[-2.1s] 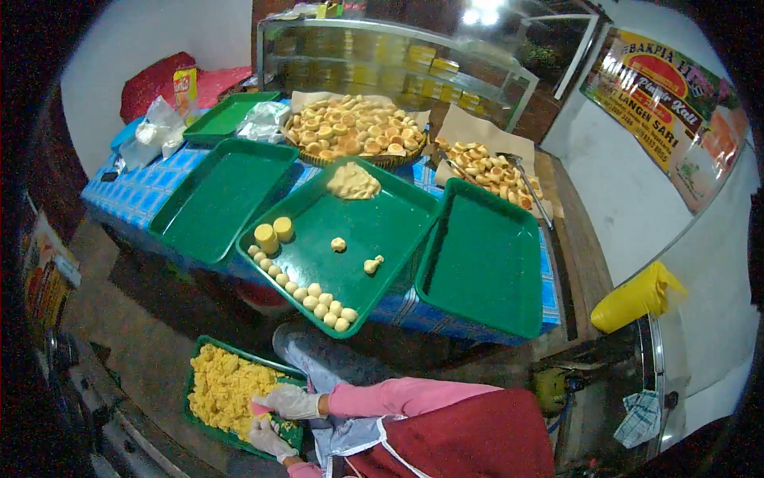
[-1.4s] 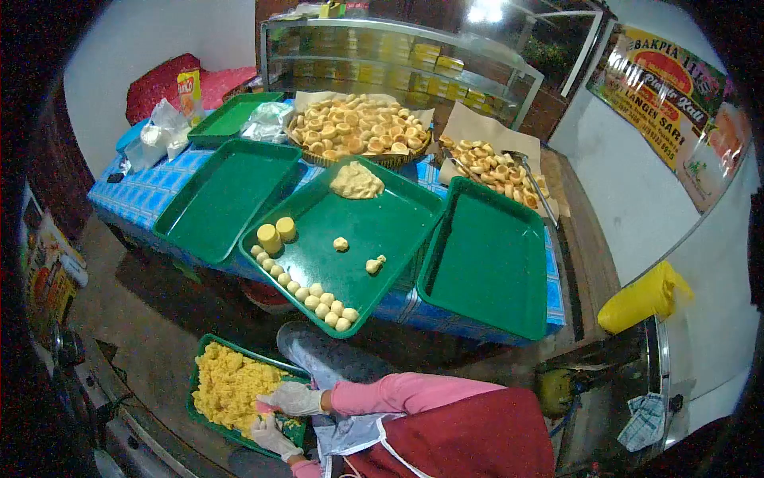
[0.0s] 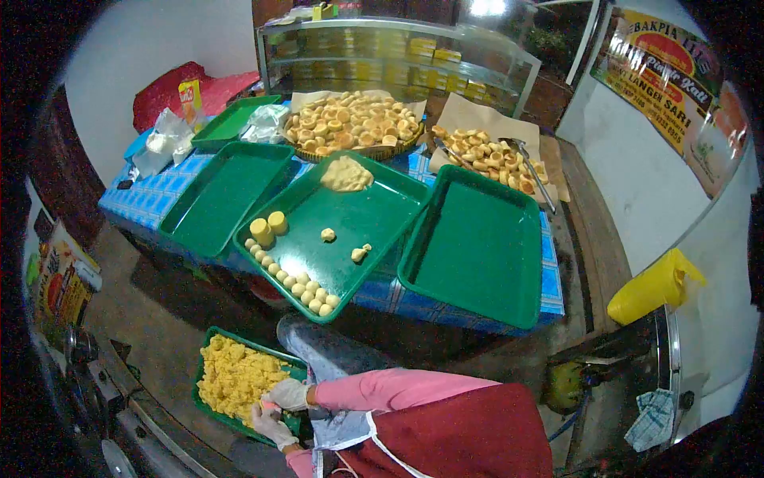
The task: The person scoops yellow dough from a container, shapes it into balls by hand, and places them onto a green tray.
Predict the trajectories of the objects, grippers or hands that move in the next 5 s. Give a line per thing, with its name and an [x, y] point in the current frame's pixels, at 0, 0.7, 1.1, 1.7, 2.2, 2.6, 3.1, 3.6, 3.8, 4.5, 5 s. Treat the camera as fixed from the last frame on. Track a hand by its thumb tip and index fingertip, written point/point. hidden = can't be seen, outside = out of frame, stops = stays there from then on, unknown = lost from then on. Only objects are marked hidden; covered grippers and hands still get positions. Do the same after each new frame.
small green ring mold: hidden hidden hidden [270, 409] [269, 414] [259, 424] hidden hidden hidden hidden hidden
yellow dough disc: hidden hidden hidden [269, 408] [272, 412] [264, 408] [248, 380] [271, 217] [273, 219] hidden hidden
left hand: [268, 409]/[257, 399] [274, 414]/[265, 406] [266, 411]/[261, 405] [274, 409]/[261, 405] [275, 415]/[263, 414] [262, 420]/[249, 421] [268, 392]/[257, 387] [271, 397]/[258, 392] [271, 398]/[258, 392] [268, 405]/[255, 395] [270, 400]/[269, 398]
right hand: [271, 403]/[276, 400] [270, 405]/[280, 406] [263, 408]/[268, 407] [273, 394]/[274, 391] [269, 407]/[271, 397] [261, 406]/[258, 402] [252, 387]/[241, 369] [275, 226]/[262, 196] [274, 223]/[262, 193] [281, 383]/[269, 379] [269, 396]/[264, 393]

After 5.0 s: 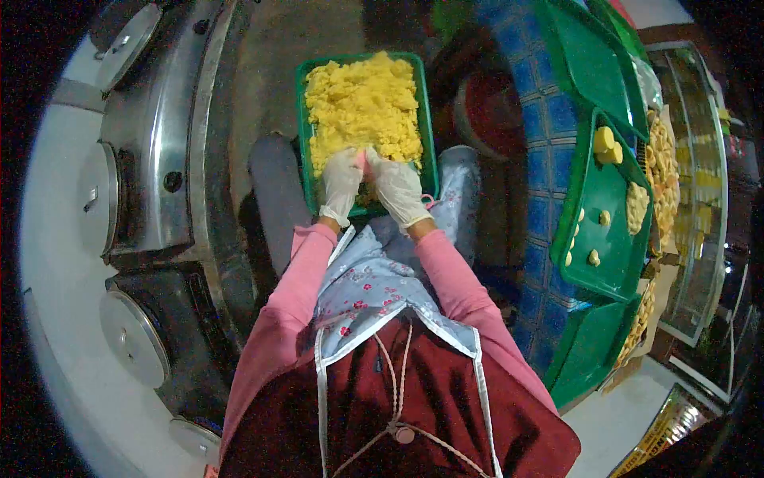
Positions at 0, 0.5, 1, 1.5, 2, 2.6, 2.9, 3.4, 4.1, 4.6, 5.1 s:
pink plastic spatula: [362, 161] [376, 177] [375, 170] [354, 151] [377, 182] [342, 170] [343, 176] [368, 169] [356, 167] [331, 172] [336, 182]
yellow dough disc: hidden [364, 155] [365, 155] [366, 156] [366, 157] [362, 161] [360, 164] stops
left hand: [356, 158]/[356, 153] [364, 169]/[362, 162] [363, 156]/[359, 161] [356, 163]/[352, 147] [363, 160]/[367, 146] [349, 170]/[344, 157] [349, 175]/[349, 157] [360, 175]/[353, 153] [359, 175]/[356, 156] [348, 180]/[343, 156] [353, 177]/[353, 161]
right hand: [375, 166]/[373, 156] [389, 172]/[392, 177] [384, 168]/[384, 165] [360, 155]/[358, 144] [387, 176]/[389, 178] [357, 176]/[357, 160] [354, 175]/[359, 172] [381, 164]/[381, 170] [383, 171]/[376, 152] [367, 181]/[362, 167] [361, 172]/[367, 168]

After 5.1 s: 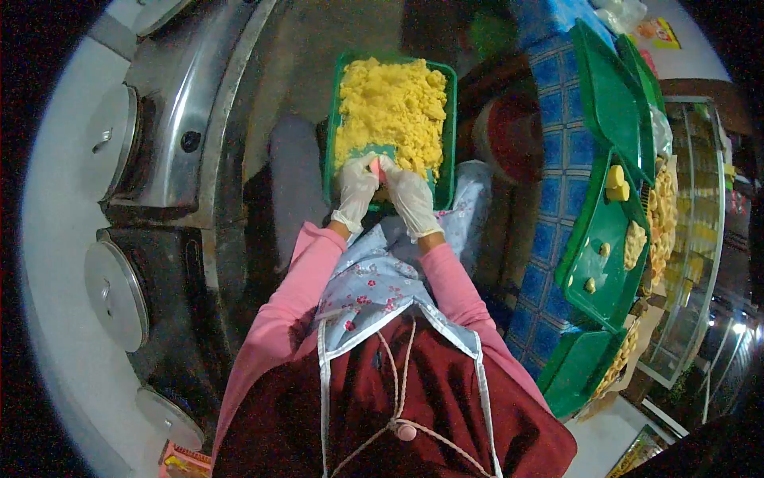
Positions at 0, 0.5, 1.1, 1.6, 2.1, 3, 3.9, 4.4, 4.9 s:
pink plastic spatula: [376, 167] [402, 165] [432, 167] [432, 167] [432, 167] [432, 167] [394, 158] [375, 139] [398, 176]
small green ring mold: [376, 165] [375, 165] [357, 156] hidden hidden hidden [381, 148] stops
yellow dough disc: [376, 165] [375, 165] [374, 161] [418, 175] [635, 225] hidden hidden hidden hidden
left hand: [372, 174]/[374, 158] [375, 169]/[375, 155] [366, 160]/[352, 145] [385, 139]/[386, 128] [382, 158]/[377, 144] [373, 164]/[380, 140] [380, 155]/[377, 152] [367, 152]/[365, 143] [379, 158]/[388, 145]
right hand: [384, 169]/[388, 167] [398, 169]/[401, 162] [375, 168]/[379, 150] [411, 179]/[427, 160] [632, 227]/[649, 219] [463, 193]/[468, 174] [404, 177]/[398, 161] [383, 157]/[382, 137] [398, 177]/[403, 179]

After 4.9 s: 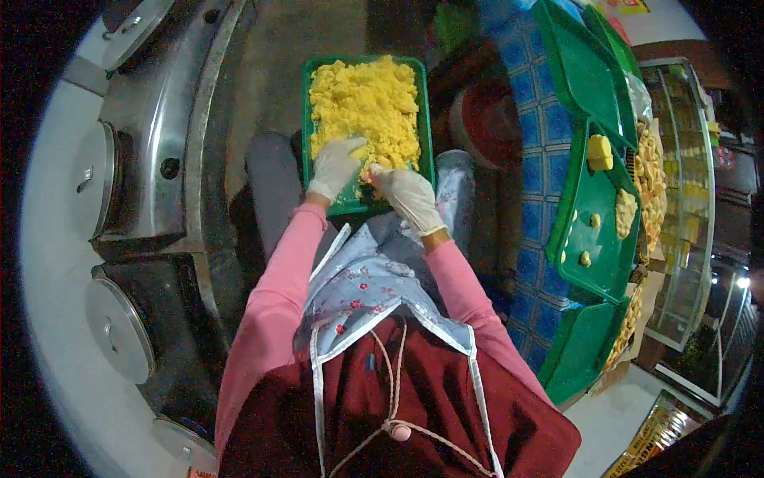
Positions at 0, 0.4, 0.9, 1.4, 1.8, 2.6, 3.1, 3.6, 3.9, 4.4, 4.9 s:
pink plastic spatula: [374, 174] [347, 161] [359, 174] [415, 183] [415, 183] [415, 183] [415, 183] [415, 183] [391, 180] [375, 155] [370, 169]
small green ring mold: [358, 152] [353, 156] [348, 161] [348, 167] [344, 171] hidden hidden hidden hidden hidden [362, 154]
yellow dough disc: [358, 152] [353, 156] [348, 161] [348, 165] [346, 170] [425, 176] [619, 176] hidden hidden hidden hidden
left hand: [355, 160]/[363, 145] [345, 163]/[338, 153] [348, 166]/[345, 155] [346, 171]/[344, 164] [345, 179]/[342, 163] [367, 142]/[367, 136] [367, 156]/[368, 129] [364, 159]/[366, 141] [357, 150]/[363, 134] [361, 160]/[356, 136] [358, 159]/[348, 141]
right hand: [377, 176]/[383, 177] [361, 172]/[356, 161] [368, 181]/[362, 170] [356, 168]/[363, 166] [350, 167]/[361, 161] [422, 181]/[435, 154] [619, 184]/[633, 168] [627, 187]/[650, 161] [407, 194]/[409, 193] [388, 169]/[390, 167] [376, 171]/[384, 176]

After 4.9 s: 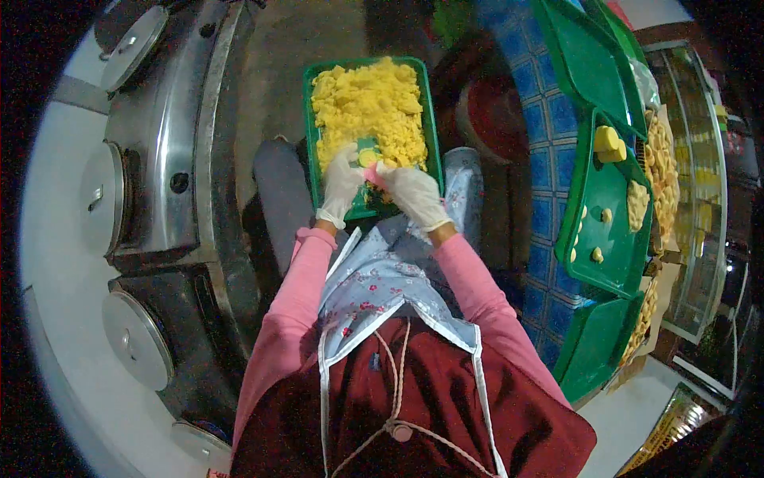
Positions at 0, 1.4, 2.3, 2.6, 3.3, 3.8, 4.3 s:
pink plastic spatula: [375, 174] [383, 175] [379, 181] [384, 185] [415, 190] stops
small green ring mold: [368, 158] [368, 160] [364, 170] [365, 169] [342, 179] hidden hidden
yellow dough disc: [368, 157] [368, 160] [363, 169] [365, 169] [360, 172] [413, 182] [609, 245]
left hand: [364, 164]/[353, 146] [363, 168]/[363, 143] [359, 172]/[359, 159] [362, 173]/[366, 157] [349, 185]/[337, 171] [391, 148]/[392, 134] [378, 165]/[372, 146]
right hand: [382, 175]/[391, 179] [383, 180]/[386, 180] [380, 188]/[382, 186] [398, 186]/[397, 182] [363, 175]/[363, 164] [407, 186]/[417, 170] [607, 253]/[623, 223]

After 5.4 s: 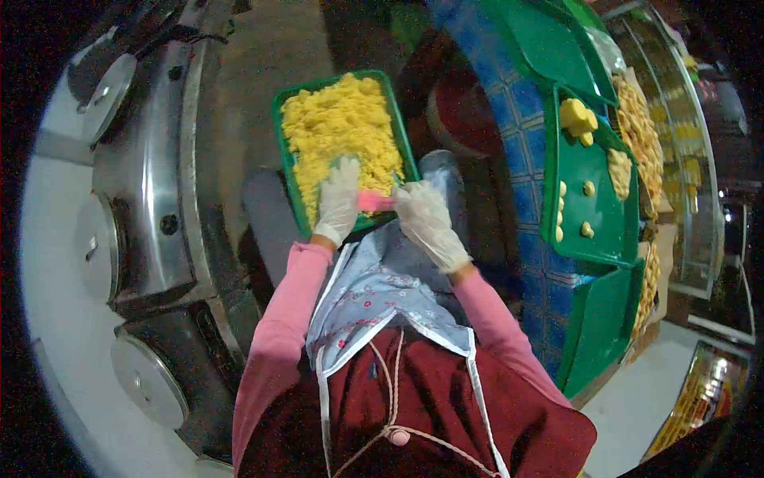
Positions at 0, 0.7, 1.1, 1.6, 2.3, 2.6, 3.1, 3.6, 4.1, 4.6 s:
pink plastic spatula: [378, 202] [356, 167] [357, 185] [346, 180] [353, 188] [332, 185] [361, 195] [394, 192] stops
small green ring mold: hidden hidden [350, 173] [338, 180] [341, 179] [341, 181] [342, 183] [328, 182] [312, 180] hidden
yellow dough disc: hidden hidden [350, 172] [339, 179] [341, 178] [341, 180] [342, 183] [331, 178] [319, 173] [431, 206]
left hand: [347, 188]/[351, 161] [346, 177]/[343, 169] [346, 182]/[339, 159] [343, 187]/[333, 174] [341, 183]/[334, 176] [339, 188]/[332, 171] [341, 186]/[342, 173] [336, 193]/[335, 183] [324, 178]/[309, 168] [355, 151]/[356, 138]
right hand: [402, 203]/[396, 194] [361, 181]/[355, 159] [362, 191]/[360, 182] [354, 188]/[348, 175] [357, 188]/[364, 184] [345, 194]/[342, 181] [374, 194]/[374, 192] [340, 184]/[350, 179] [340, 187]/[338, 178] [431, 214]/[439, 186]

